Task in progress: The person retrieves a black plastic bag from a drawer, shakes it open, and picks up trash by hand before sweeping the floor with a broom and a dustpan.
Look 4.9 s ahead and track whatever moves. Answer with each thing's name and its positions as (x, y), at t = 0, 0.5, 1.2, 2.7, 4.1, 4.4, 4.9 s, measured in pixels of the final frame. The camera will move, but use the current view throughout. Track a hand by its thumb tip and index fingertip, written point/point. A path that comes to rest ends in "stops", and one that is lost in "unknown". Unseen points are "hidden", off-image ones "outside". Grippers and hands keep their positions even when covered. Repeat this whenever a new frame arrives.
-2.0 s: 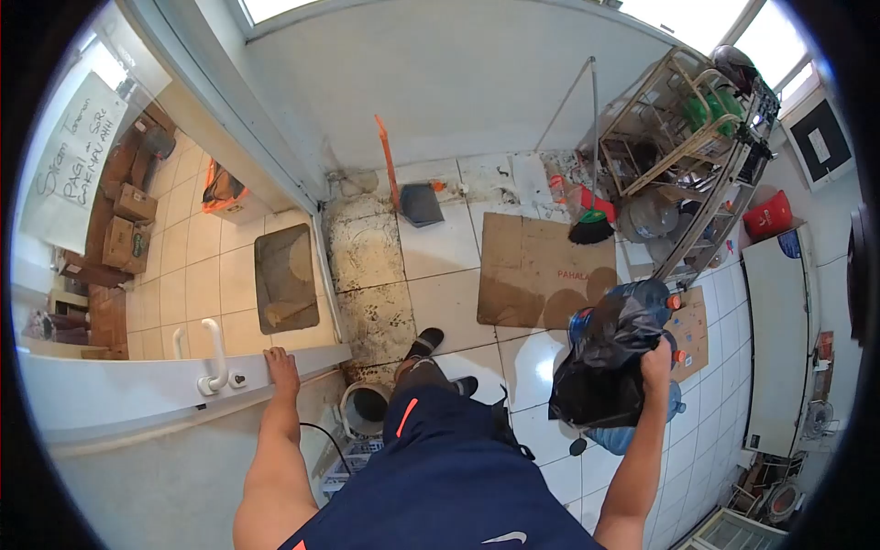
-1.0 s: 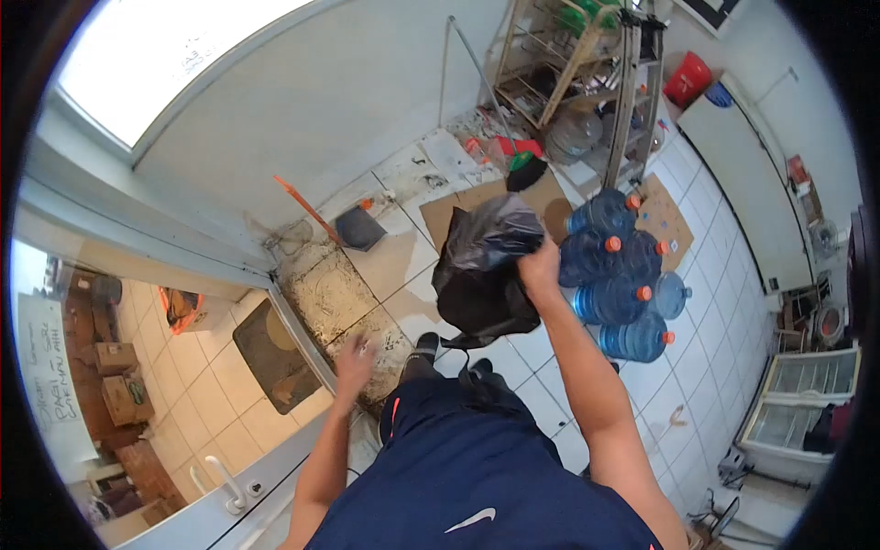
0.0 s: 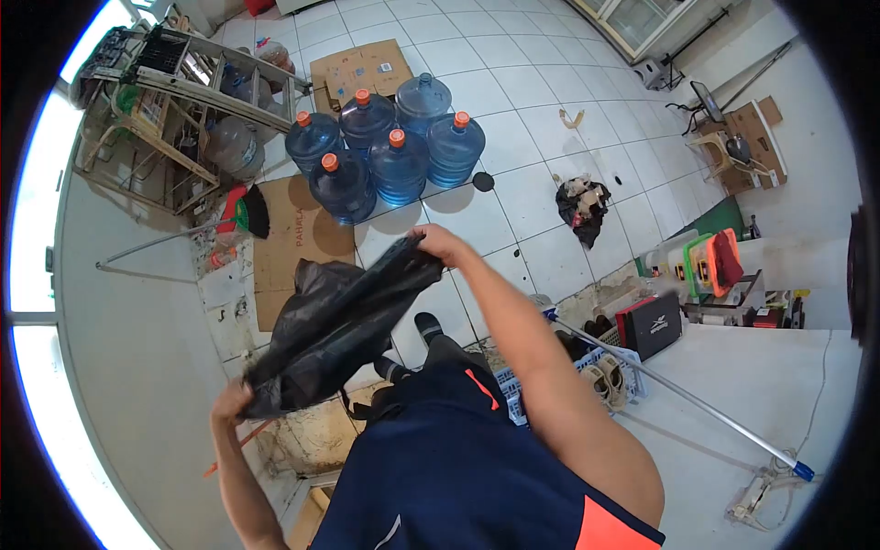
black plastic trash bag: (337, 327) (307, 318) (308, 380) (195, 359) (233, 319) (221, 317) (198, 317)
clear plastic bottle with red label: (220, 257) (220, 257) (220, 257) (220, 257) (215, 261) (190, 266) (224, 322)
left hand: (256, 378)/(262, 375) (255, 385)/(259, 381) (267, 365)/(266, 357) (169, 379)/(164, 380) (219, 342)/(230, 348) (213, 338)/(220, 345) (199, 332)/(201, 336)
right hand: (408, 251)/(403, 250) (396, 247)/(392, 245) (306, 312)/(306, 301) (194, 277)/(187, 273) (226, 263)/(221, 248) (200, 272)/(197, 265) (225, 326)/(232, 327)

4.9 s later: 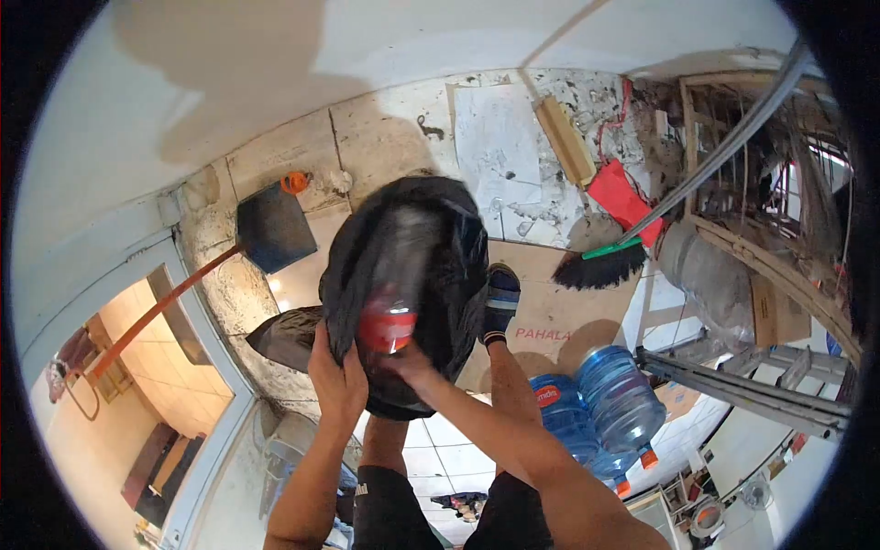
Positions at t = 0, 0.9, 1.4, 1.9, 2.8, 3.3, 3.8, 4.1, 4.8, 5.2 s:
black plastic trash bag: (406, 282) (403, 292) (413, 289) (413, 292) (372, 373) hidden outside outside outside outside
clear plastic bottle with red label: (393, 300) (399, 286) (415, 276) (412, 280) hidden hidden hidden hidden hidden hidden
white paper sheet: (496, 142) (496, 142) (540, 152) (581, 170) (392, 340) hidden hidden hidden hidden hidden
brown cardboard strip: (564, 139) (564, 139) (573, 128) (611, 148) (523, 441) hidden hidden hidden hidden hidden
red wrapper: (624, 202) (624, 202) (624, 202) (642, 203) (491, 275) (473, 435) hidden hidden hidden hidden
left hand: (346, 340)/(338, 322) (329, 338)/(323, 339) (350, 343)/(331, 342) (344, 341)/(332, 341) (335, 442)/(336, 423) unknown
right hand: (377, 356)/(377, 333) (525, 157)/(548, 154) (574, 156)/(591, 147) (610, 183)/(618, 187) (408, 410)/(417, 394) (338, 495)/(339, 466) (582, 508)/(594, 487) outside outside outside

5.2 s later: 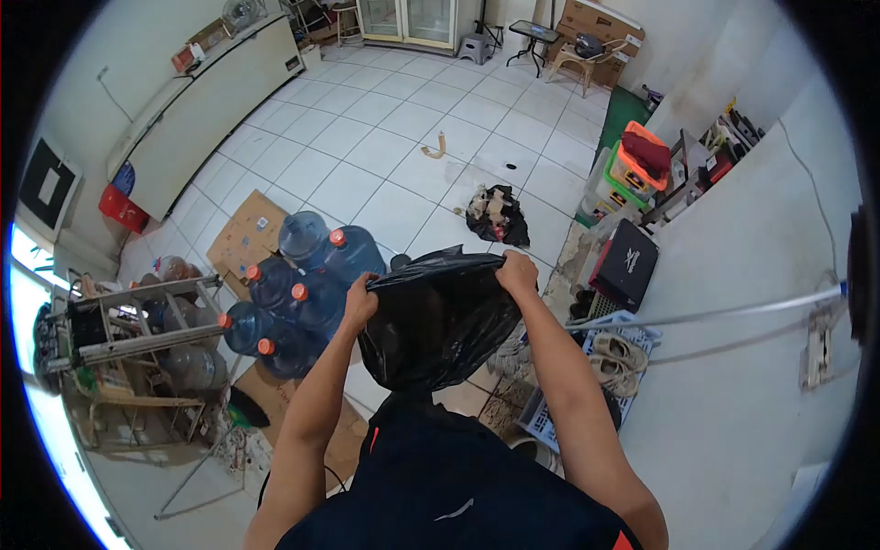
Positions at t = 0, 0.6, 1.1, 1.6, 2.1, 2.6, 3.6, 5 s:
black plastic trash bag: (437, 319) (435, 182) (433, 158) (430, 184) (443, 160) (434, 133) (444, 122) (528, 145)
crumpled black wrapping with tape: (496, 214) (496, 214) (496, 214) (494, 213) (514, 180) (440, 186) hidden hidden
left hand: (372, 291)/(375, 279) (394, 173)/(393, 176) (403, 147)/(400, 152) (415, 173)/(405, 173) (425, 155)/(422, 160) (438, 144)/(433, 141) (418, 124)/(424, 135) (515, 123)/(508, 124)
right hand: (503, 268)/(506, 259) (463, 155)/(467, 151) (491, 177)/(512, 175) (486, 209)/(500, 204) (515, 172)/(517, 176) (447, 171)/(440, 174) (449, 170)/(447, 170) (568, 177)/(576, 172)

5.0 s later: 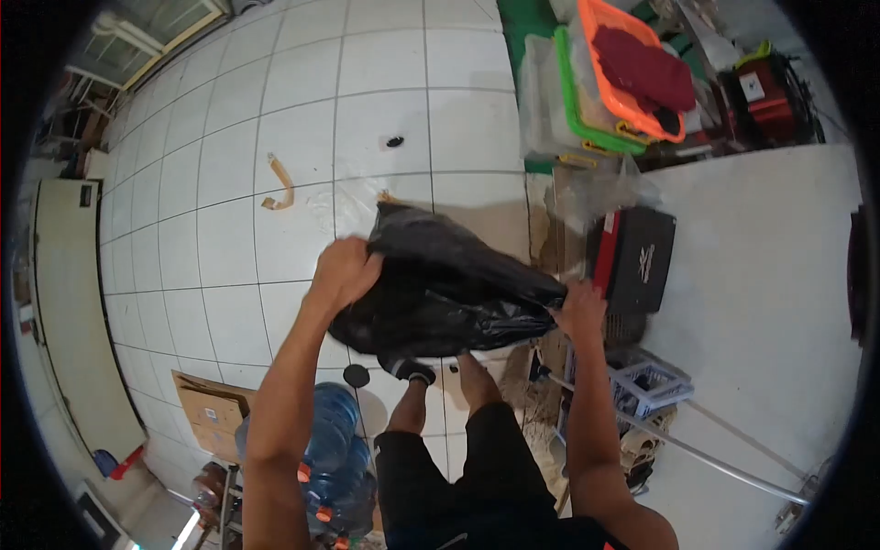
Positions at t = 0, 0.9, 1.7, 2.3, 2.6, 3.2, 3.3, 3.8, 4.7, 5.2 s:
black plastic trash bag: (440, 289) (583, 220) (607, 212) (583, 244) (575, 233) (569, 228) (566, 231) (593, 224) (616, 213) (563, 241)
left hand: (378, 257)/(363, 262) (525, 257)/(520, 252) (559, 222)/(571, 191) (556, 234)/(577, 201) (523, 177)/(525, 179) (539, 200)/(547, 167) (535, 195)/(538, 174) (648, 190)/(654, 188) (563, 199)/(550, 182) (501, 214)/(512, 221)
right hand: (555, 302)/(566, 275) (655, 252)/(658, 264) (672, 233)/(683, 233) (646, 226)/(661, 220) (642, 251)/(653, 250) (625, 229)/(640, 222) (622, 236)/(638, 229) (570, 297)/(570, 291) (586, 262)/(584, 266) (612, 207)/(616, 193)

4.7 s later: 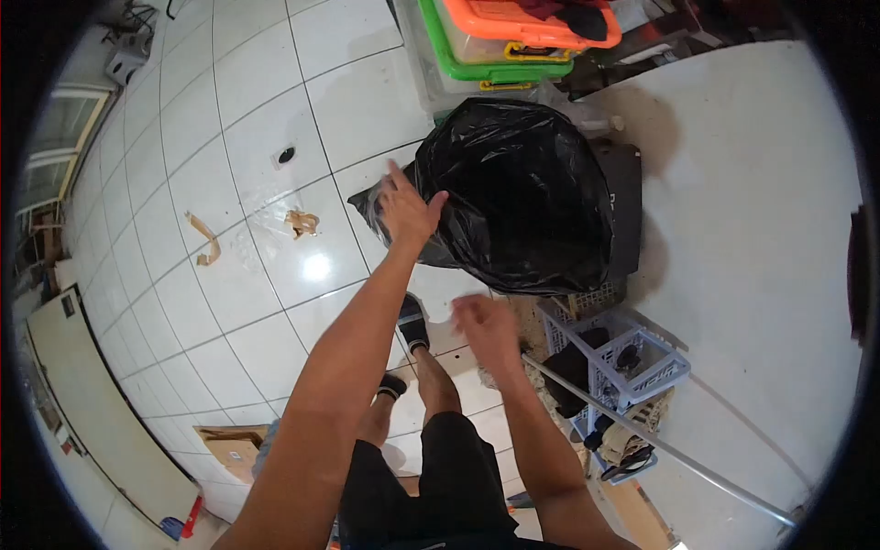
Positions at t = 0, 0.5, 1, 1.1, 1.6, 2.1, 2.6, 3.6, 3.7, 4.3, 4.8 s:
black plastic trash bag: (512, 197) (450, 250) (452, 242) (456, 242) (458, 253) (465, 232) (475, 222) (460, 209) (460, 209) hidden hidden
left hand: (435, 192)/(412, 173) (357, 243)/(375, 245) (409, 220)/(392, 188) (423, 229)/(412, 187) (421, 211)/(421, 203) (418, 174)/(400, 158) (431, 297)/(431, 273) outside/(245, 541) outside outside outside
right hand: (468, 292)/(474, 290) (527, 169)/(529, 147) (527, 178)/(521, 168) (529, 186)/(525, 174) (524, 208)/(523, 187) (585, 222)/(587, 216) (585, 233)/(595, 231) (432, 326)/(434, 307) (391, 354)/(390, 337) outside/(324, 548) outside

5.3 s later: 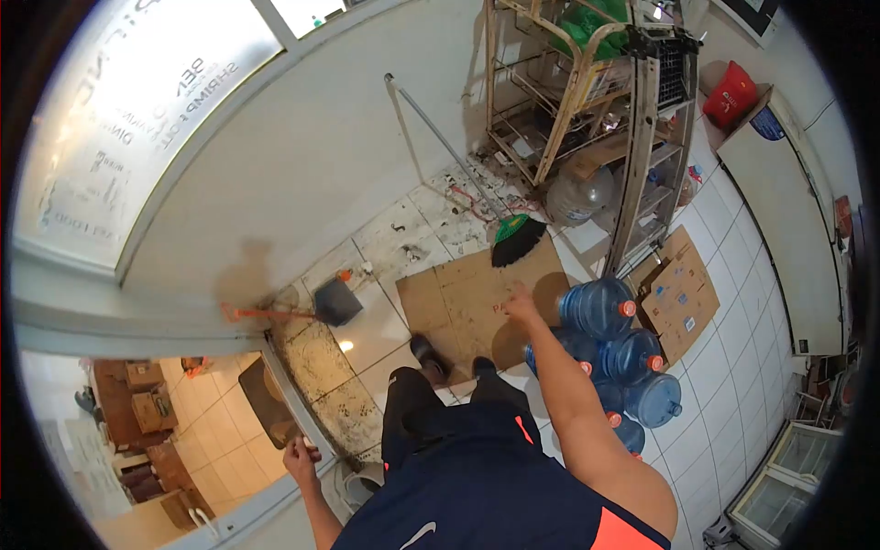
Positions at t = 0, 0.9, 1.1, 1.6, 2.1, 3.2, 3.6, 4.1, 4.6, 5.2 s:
green broom with gray handle: (461, 165) (461, 192) (497, 259) (525, 289) (559, 108) (504, 78) (488, 77) (506, 159) (497, 196) (563, 105)
left hand: (298, 438)/(304, 437) (279, 300)/(284, 306) (298, 282)/(301, 289) (330, 311)/(332, 314) (309, 345)/(310, 345) (285, 342)/(288, 343) (293, 370)/(297, 372) (286, 371)/(289, 373) (276, 391)/(280, 395) (306, 375)/(307, 378)
right hand: (508, 297)/(512, 291) (429, 127)/(424, 132) (466, 230)/(467, 227) (549, 373)/(556, 390) (565, 256)/(562, 264) (489, 175)/(477, 203) (468, 134)/(466, 159) (474, 275)/(474, 290) (461, 283)/(463, 298) (571, 141)/(571, 173)

